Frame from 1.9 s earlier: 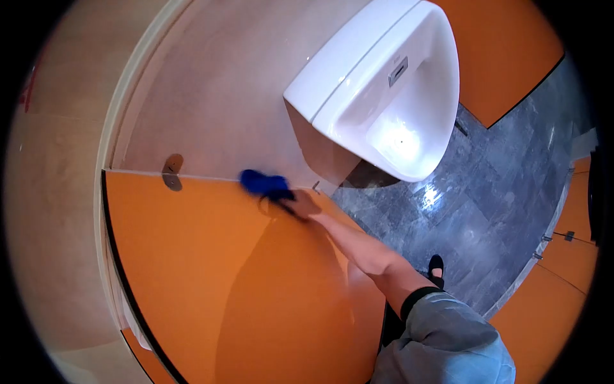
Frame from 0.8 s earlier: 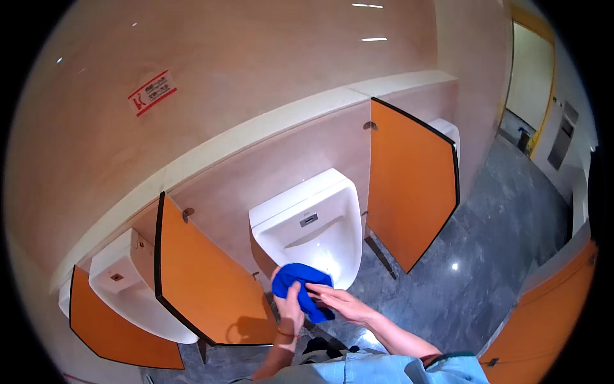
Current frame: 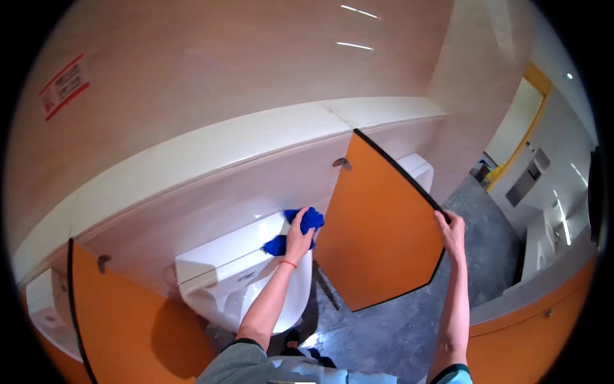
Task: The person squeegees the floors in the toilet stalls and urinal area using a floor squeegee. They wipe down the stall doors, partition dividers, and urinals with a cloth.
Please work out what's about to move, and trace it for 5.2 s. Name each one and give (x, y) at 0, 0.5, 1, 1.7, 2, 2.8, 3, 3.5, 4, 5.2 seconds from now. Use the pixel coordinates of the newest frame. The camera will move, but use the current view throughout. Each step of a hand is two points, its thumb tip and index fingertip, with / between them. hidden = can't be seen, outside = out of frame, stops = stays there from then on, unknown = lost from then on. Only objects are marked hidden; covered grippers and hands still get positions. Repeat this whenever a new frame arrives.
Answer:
blue cleaning cloth: (299, 228) (386, 192) (378, 278) (329, 245) (366, 285) (255, 128) (282, 119) (336, 111) (339, 113) (399, 169)
left hand: (311, 227)/(304, 208) (399, 205)/(382, 189) (389, 277)/(375, 272) (333, 244)/(323, 242) (372, 283)/(360, 280) (278, 124)/(265, 107) (303, 116)/(295, 104) (349, 116)/(335, 97) (353, 111)/(340, 97) (401, 179)/(400, 165)
right hand: (437, 213)/(441, 215) (438, 215)/(442, 222) (437, 214)/(440, 214) (444, 215)/(444, 217) (438, 220)/(440, 217) (439, 221)/(438, 218) (438, 222)/(439, 217) (456, 236)/(449, 233) (459, 234)/(455, 236) (438, 172)/(435, 172)

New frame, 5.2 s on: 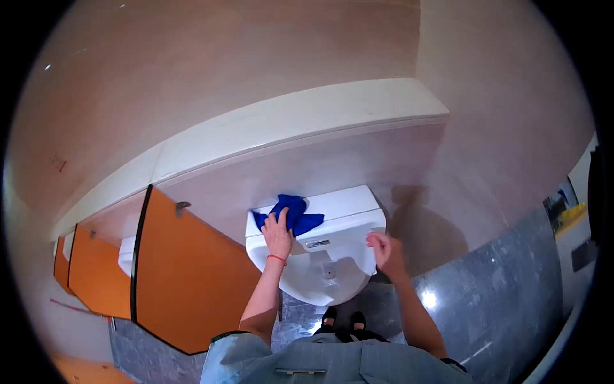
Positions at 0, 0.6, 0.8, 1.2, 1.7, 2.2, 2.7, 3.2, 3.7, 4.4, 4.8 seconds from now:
blue cleaning cloth: (290, 216) (236, 234) (155, 224) (231, 301) (163, 232) (263, 327) (173, 245) (156, 313) (150, 358) (134, 246) (127, 251)
left hand: (293, 230)/(290, 209) (134, 306)/(117, 301) (130, 303)/(128, 299) (132, 304)/(128, 295) (131, 305)/(128, 295) (132, 307)/(129, 299) (144, 316)/(135, 304) (143, 328)/(126, 312) (119, 330)/(117, 321) (73, 296)/(68, 296) (70, 288)/(71, 289)
right hand: (372, 239)/(369, 235) (241, 218)/(230, 217) (161, 241)/(157, 228) (214, 300)/(220, 293) (161, 261)/(166, 244) (254, 323)/(257, 320) (163, 268)/(166, 258) (230, 314)/(234, 311) (140, 341)/(146, 331) (128, 251)/(130, 249) (133, 254)/(130, 249)

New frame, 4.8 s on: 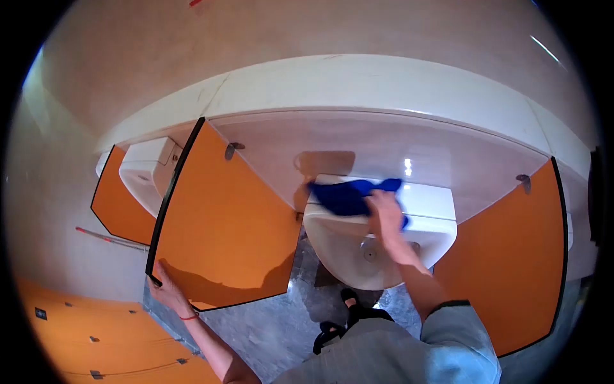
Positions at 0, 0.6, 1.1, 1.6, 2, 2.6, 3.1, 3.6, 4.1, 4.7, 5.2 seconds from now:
blue cleaning cloth: (355, 198) (301, 210) (367, 268) (233, 319) (159, 320) (115, 290) (105, 236) (119, 243) (130, 248) (139, 289) (158, 338)
left hand: (156, 263)/(153, 260) (157, 263)/(154, 262) (170, 269)/(166, 266) (172, 276)/(166, 268) (143, 311)/(152, 284) (112, 294)/(116, 277) (114, 266)/(117, 258) (115, 239)/(116, 236) (113, 241)/(116, 240) (137, 286)/(146, 285) (159, 332)/(167, 333)
right hand: (377, 209)/(371, 198) (317, 227)/(315, 217) (345, 299)/(394, 276) (220, 297)/(225, 287) (161, 334)/(167, 300) (113, 291)/(113, 277) (99, 229)/(101, 221) (138, 226)/(141, 224) (129, 246)/(133, 245) (130, 291)/(139, 293) (153, 343)/(161, 342)

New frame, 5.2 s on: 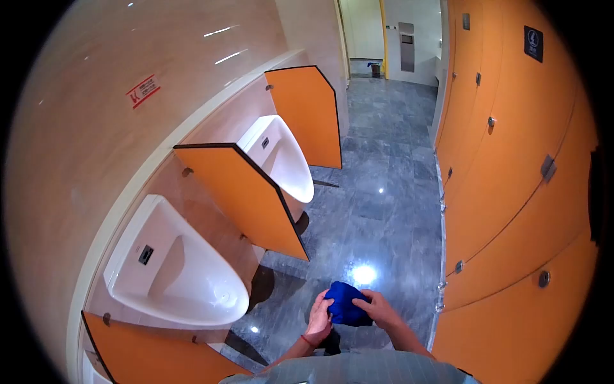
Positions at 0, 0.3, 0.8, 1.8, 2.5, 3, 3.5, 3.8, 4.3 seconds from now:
blue cleaning cloth: (346, 303) (354, 256) (325, 174) (214, 115) (306, 76) (330, 125) (292, 92) (337, 132) (257, 87)
left hand: (332, 299)/(334, 291) (348, 247)/(357, 250) (319, 170)/(314, 167) (240, 114)/(235, 115) (306, 76)/(299, 74) (321, 122)/(317, 127) (292, 87)/(287, 88) (328, 130)/(326, 131) (264, 89)/(261, 89)
right hand: (353, 301)/(351, 298) (351, 248)/(352, 244) (369, 182)/(367, 181) (340, 114)/(338, 116) (309, 67)/(309, 66) stops

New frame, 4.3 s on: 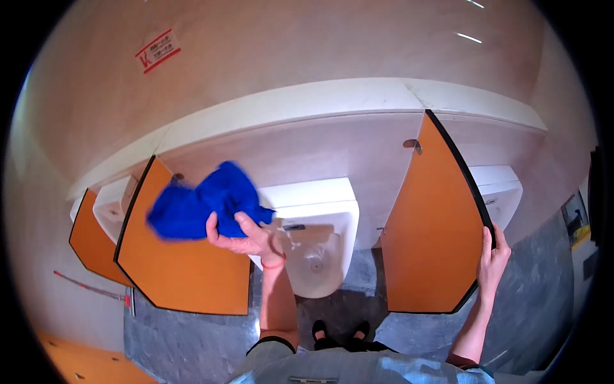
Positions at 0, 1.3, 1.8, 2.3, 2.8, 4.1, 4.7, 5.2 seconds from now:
blue cleaning cloth: (211, 204) (300, 96) (315, 105) (296, 376) outside (108, 344) (104, 299) (89, 280)
left hand: (244, 212)/(223, 212) (336, 96)/(340, 93) (344, 107)/(348, 99) (283, 360)/(288, 358) outside outside (84, 318)/(85, 316) (74, 306)/(74, 306)
right hand: (490, 228)/(489, 223) (488, 229)/(488, 227) (488, 231)/(490, 227) (489, 233)/(489, 223) (283, 375)/(277, 354) (106, 343)/(106, 338) (103, 300)/(104, 294) (89, 280)/(90, 275)

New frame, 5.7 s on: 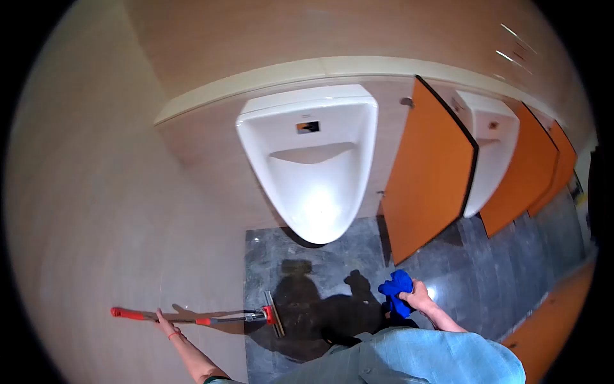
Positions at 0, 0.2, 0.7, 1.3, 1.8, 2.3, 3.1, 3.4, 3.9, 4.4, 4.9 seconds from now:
blue cleaning cloth: (397, 292) (402, 300) (459, 327) (519, 307) (527, 322) (558, 282) (563, 225) (561, 182) (548, 153) (551, 162) (554, 155)
red-handled floor squeegee: (206, 321) (225, 312) (324, 285) (478, 255) (534, 225) (544, 213) (529, 195) (525, 189) (540, 166) stops
left hand: (158, 310)/(155, 315) (203, 298)/(209, 302) (355, 285)/(345, 282) (507, 248)/(502, 254) (553, 217)/(549, 221) (556, 203)/(554, 208) (535, 191)/(534, 192) (528, 182)/(526, 186) (535, 154)/(534, 148) (524, 144)/(520, 138) (535, 155)/(533, 155)
right hand: (399, 292)/(403, 281) (404, 302)/(410, 291) (459, 332)/(463, 326) (520, 309)/(521, 308) (530, 320)/(529, 326) (559, 282)/(559, 283) (565, 224)/(564, 224) (562, 184)/(561, 180) (549, 154)/(547, 150) (552, 162)/(549, 158) (553, 158)/(552, 153)

